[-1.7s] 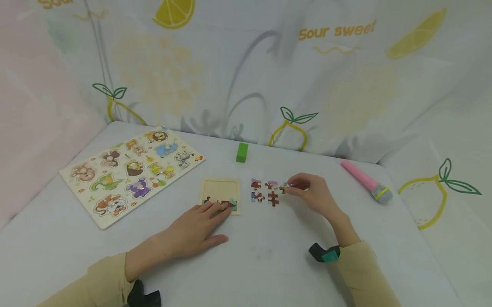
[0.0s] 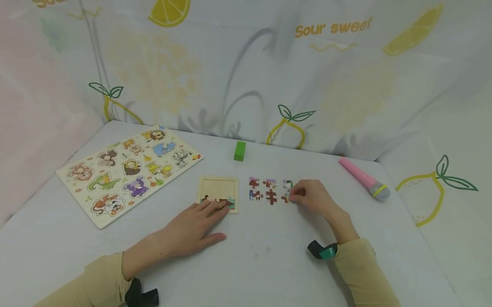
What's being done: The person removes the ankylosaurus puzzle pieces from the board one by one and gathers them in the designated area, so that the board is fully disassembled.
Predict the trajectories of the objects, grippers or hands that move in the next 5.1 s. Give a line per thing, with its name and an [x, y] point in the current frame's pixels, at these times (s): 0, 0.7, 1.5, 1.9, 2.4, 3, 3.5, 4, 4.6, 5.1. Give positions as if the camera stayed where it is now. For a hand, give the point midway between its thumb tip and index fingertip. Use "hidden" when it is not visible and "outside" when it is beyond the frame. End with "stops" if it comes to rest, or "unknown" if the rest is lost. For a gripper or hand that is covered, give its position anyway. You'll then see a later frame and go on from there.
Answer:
jigsaw corner piece with brown tail and grass: [205, 199] [205, 199] [205, 199] [205, 199] [203, 203] [202, 204] [203, 202] [206, 201] [226, 197] [259, 206]
left hand: [223, 222] [223, 222] [199, 201] stops
right hand: [287, 199] [287, 200] [275, 198] [210, 202] [200, 201] [200, 201] [201, 200] [203, 201] [223, 194] [257, 203]

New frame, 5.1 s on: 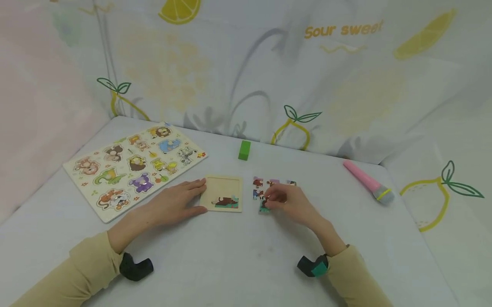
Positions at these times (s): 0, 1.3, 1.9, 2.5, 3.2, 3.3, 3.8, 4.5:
right hand: [261, 203] [258, 208] [257, 215] [256, 215] [256, 213] [256, 213] [256, 214] [215, 201]

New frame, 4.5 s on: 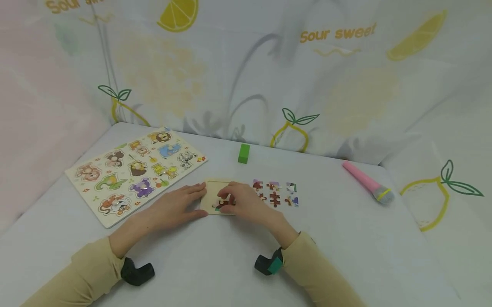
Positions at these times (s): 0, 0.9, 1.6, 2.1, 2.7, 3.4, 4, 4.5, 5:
jigsaw edge piece with brown legs and grass: [219, 206] [220, 206] [221, 205] [220, 206] [220, 206] [258, 200] [280, 209] [276, 214] [274, 215]
right hand: [215, 204] [213, 208] [214, 208] [215, 205] [216, 206] [254, 201] [278, 208] [273, 214] [272, 215]

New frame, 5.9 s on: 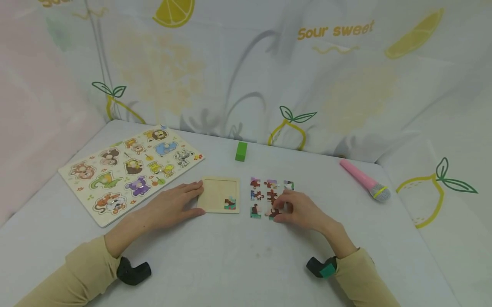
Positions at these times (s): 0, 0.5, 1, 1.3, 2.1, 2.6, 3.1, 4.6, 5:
right hand: [269, 216] [272, 216] [273, 216] [273, 215] [270, 210] [231, 205] [221, 208] stops

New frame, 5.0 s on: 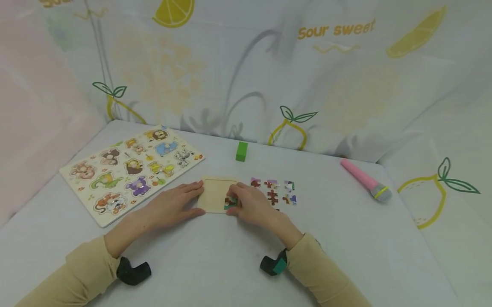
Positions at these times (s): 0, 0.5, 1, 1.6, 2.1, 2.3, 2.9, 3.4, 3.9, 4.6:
teal and brown jigsaw corner piece: [229, 202] [233, 200] [287, 201] [294, 214] stops
right hand: [223, 206] [229, 199] [282, 199] [291, 212] [290, 210] [290, 210] [292, 215] stops

